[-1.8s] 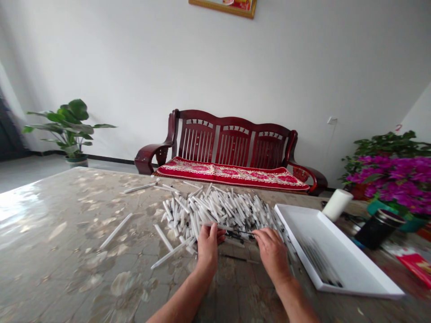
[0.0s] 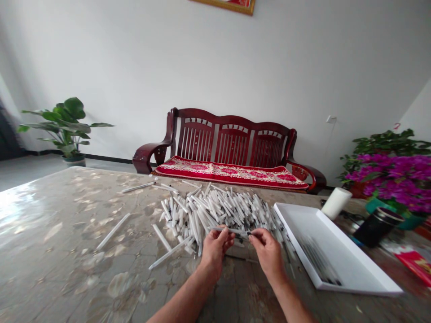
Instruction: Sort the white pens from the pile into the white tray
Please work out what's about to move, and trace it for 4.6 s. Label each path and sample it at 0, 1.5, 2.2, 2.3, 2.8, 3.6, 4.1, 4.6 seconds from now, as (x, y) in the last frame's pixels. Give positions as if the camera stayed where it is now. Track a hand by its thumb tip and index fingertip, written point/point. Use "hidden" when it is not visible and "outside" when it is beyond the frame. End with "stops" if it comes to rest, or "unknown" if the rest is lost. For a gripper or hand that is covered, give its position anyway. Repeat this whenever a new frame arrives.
white pen: (230, 231) (233, 235) (238, 234) (240, 237) (231, 233) (229, 230) (231, 233) (233, 235)
left hand: (231, 226)/(225, 229) (235, 231)/(230, 233) (243, 235)/(239, 237) (240, 232)/(241, 241) (235, 227)/(231, 235) (232, 227)/(227, 228) (237, 231)/(231, 232) (238, 236)/(236, 237)
right hand: (249, 234)/(250, 235) (248, 234)/(246, 244) (258, 228)/(258, 250) (258, 228)/(260, 251) (251, 235)/(245, 227) (245, 234)/(241, 233) (241, 242)/(241, 242) (250, 229)/(244, 237)

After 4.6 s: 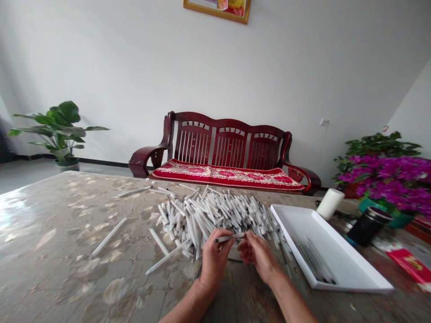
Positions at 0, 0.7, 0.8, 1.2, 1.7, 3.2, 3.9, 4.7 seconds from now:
white pen: (230, 237) (292, 233) (299, 236) (316, 249) hidden hidden hidden hidden
white pen: hidden hidden hidden hidden hidden hidden (227, 236) (222, 228)
left hand: (236, 238)/(234, 239) (238, 265)/(245, 270) (237, 264)/(244, 272) (236, 261)/(241, 270) (235, 260)/(240, 268) (233, 250)/(233, 255) (230, 239)/(232, 233) (225, 224)/(224, 227)
right hand: (248, 231)/(242, 239) (291, 216)/(288, 213) (299, 218)/(297, 215) (316, 239)/(311, 231) (314, 246)/(311, 242) (244, 228)/(242, 225) (241, 229)/(239, 228) (244, 231)/(243, 226)

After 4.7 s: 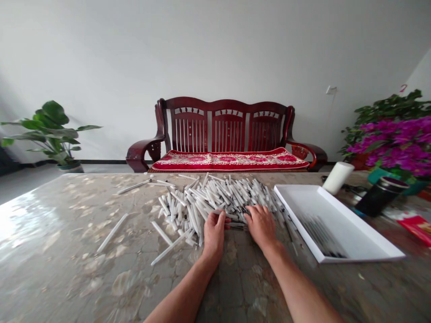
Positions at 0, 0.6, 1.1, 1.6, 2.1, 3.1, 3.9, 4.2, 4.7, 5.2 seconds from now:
right hand: (247, 214)/(246, 210) (255, 213)/(250, 209) (254, 212)/(246, 208) (249, 218)/(239, 209) (247, 220)/(238, 211) (251, 214)/(244, 199) (242, 222)/(235, 223) (244, 216)/(239, 214) stops

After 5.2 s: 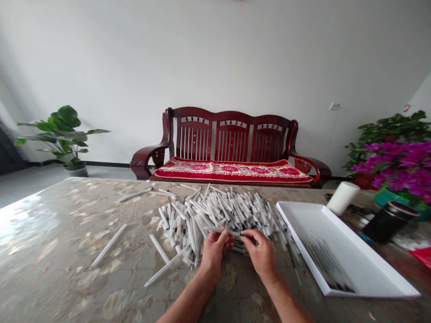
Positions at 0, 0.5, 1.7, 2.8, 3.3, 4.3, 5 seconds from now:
white pen: (228, 232) (228, 233) (230, 237) (224, 234) (225, 233) (228, 231) (237, 235)
left hand: (229, 229)/(224, 231) (229, 230)/(226, 232) (233, 233)/(228, 237) (228, 230)/(225, 237) (227, 228)/(223, 233) (224, 236)/(228, 234) (227, 239)/(233, 235)
right hand: (244, 237)/(241, 235) (245, 234)/(241, 236) (243, 238)/(241, 244) (257, 231)/(252, 236) (262, 241)/(256, 237) (250, 232)/(248, 231) (252, 233)/(247, 232)

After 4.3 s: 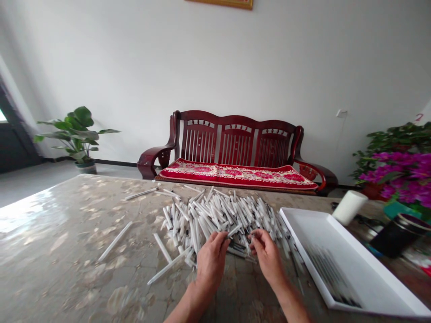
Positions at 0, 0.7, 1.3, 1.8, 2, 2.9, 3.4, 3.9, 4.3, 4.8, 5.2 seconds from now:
white pen: (231, 234) (240, 239) (240, 243) (242, 240) (244, 241) (292, 244) (335, 263) hidden hidden hidden hidden
left hand: (226, 239)/(230, 237) (229, 242)/(236, 239) (230, 248)/(236, 245) (229, 246)/(235, 243) (233, 249)/(238, 248) (227, 250)/(232, 246) stops
right hand: (252, 237)/(250, 235) (254, 238)/(249, 236) (252, 246)/(245, 245) (249, 243)/(245, 230) (244, 244)/(241, 240) (291, 230)/(291, 236) (334, 252)/(343, 261) (334, 255)/(335, 259) (260, 236)/(255, 233) (244, 222)/(246, 221) (251, 232)/(251, 236)

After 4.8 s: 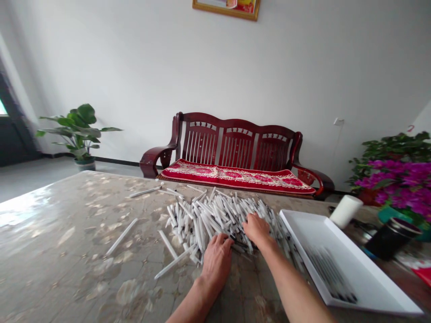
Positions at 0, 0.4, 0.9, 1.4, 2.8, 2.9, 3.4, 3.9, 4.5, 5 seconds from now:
white pen: hidden hidden (235, 244) (222, 234) (214, 232) (216, 232) (238, 244) (227, 235) (227, 238) (231, 239)
left hand: (227, 247)/(235, 244) (230, 248)/(237, 245) (236, 237)/(235, 241) (230, 231)/(227, 235) (221, 227)/(220, 234) (221, 227)/(221, 233) (243, 238)/(240, 245) (233, 232)/(229, 236) (237, 235)/(233, 238) (240, 237)/(234, 239)
right hand: (245, 222)/(247, 221) (253, 231)/(252, 236) (244, 248)/(237, 243) (265, 238)/(266, 238) (273, 235)/(272, 238) (272, 235)/(270, 239) (251, 249)/(254, 252) (270, 263)/(266, 258) (254, 238)/(252, 239) (251, 238)/(248, 238)

